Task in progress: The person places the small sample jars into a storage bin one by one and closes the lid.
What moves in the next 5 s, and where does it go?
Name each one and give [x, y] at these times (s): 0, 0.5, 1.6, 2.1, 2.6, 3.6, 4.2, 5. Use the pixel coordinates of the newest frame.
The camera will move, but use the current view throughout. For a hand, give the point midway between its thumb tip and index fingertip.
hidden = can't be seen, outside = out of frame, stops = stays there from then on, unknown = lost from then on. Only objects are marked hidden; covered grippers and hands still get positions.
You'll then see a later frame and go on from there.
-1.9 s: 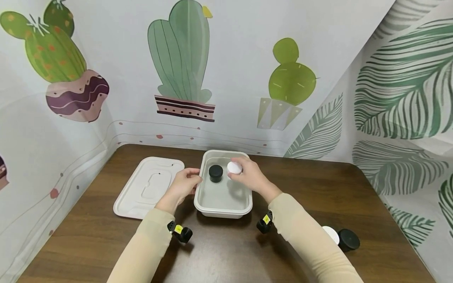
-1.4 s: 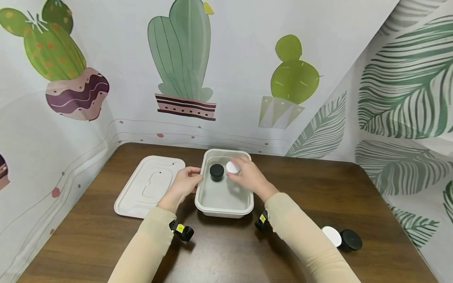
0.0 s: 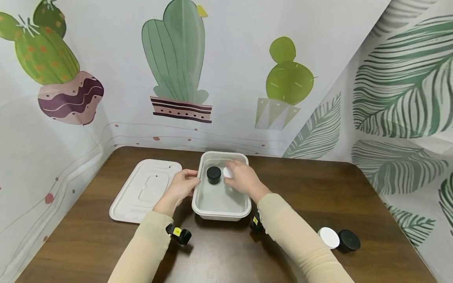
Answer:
right hand: [226, 171] [225, 172] [227, 174] [227, 173] [225, 171] [232, 171] [242, 174] [262, 180]

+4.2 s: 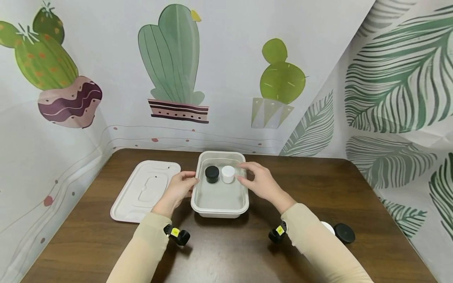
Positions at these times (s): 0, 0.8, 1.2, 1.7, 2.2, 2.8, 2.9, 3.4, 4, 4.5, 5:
right hand: [239, 172] [258, 178] [263, 180] [268, 184] [275, 188] [288, 195] [290, 197] [298, 201] [307, 207] [312, 213] [313, 221]

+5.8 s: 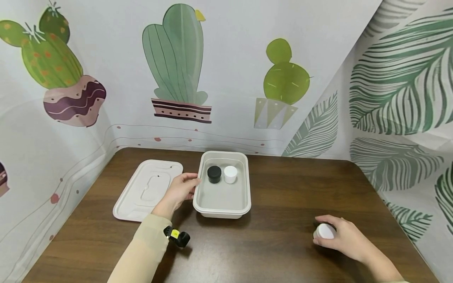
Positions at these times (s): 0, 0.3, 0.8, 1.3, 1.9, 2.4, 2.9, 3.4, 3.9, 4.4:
small white jar: [324, 233] [323, 234] [323, 233] [320, 227] [313, 216] [309, 210] [301, 203] [291, 198] [285, 193] [280, 189]
right hand: [316, 230] [315, 231] [315, 231] [314, 224] [307, 213] [305, 208] [295, 199] [286, 195] [279, 192] [276, 187]

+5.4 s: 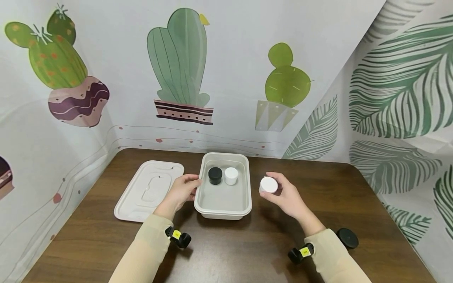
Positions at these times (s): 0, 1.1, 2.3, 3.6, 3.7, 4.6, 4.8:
small white jar: [268, 186] [252, 179] [229, 178] [217, 178] [218, 178] [217, 183] [216, 186]
right hand: [265, 185] [249, 179] [226, 179] [215, 176] [214, 177] [213, 183] [213, 186]

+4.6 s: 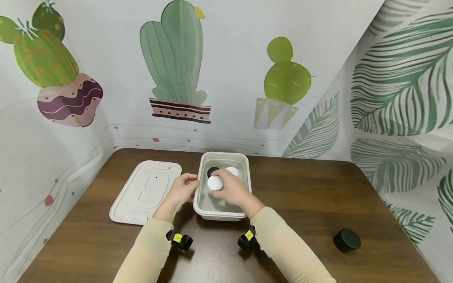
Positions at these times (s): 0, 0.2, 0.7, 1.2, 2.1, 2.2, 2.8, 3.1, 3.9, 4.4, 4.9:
right hand: [211, 184] [211, 187] [211, 189] [211, 192] [210, 190] [210, 190] [215, 183] [218, 184] [233, 183] [243, 186] [253, 189]

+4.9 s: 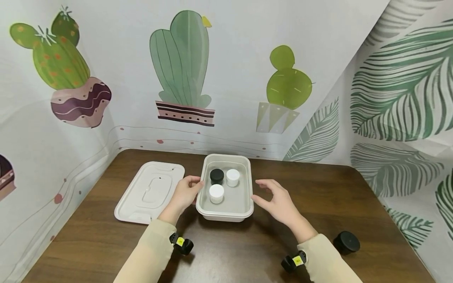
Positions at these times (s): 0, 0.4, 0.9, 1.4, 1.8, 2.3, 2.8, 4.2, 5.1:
right hand: [255, 190] [263, 192] [274, 195] [290, 198] [301, 203] [323, 207] [338, 215] [340, 229] [339, 233]

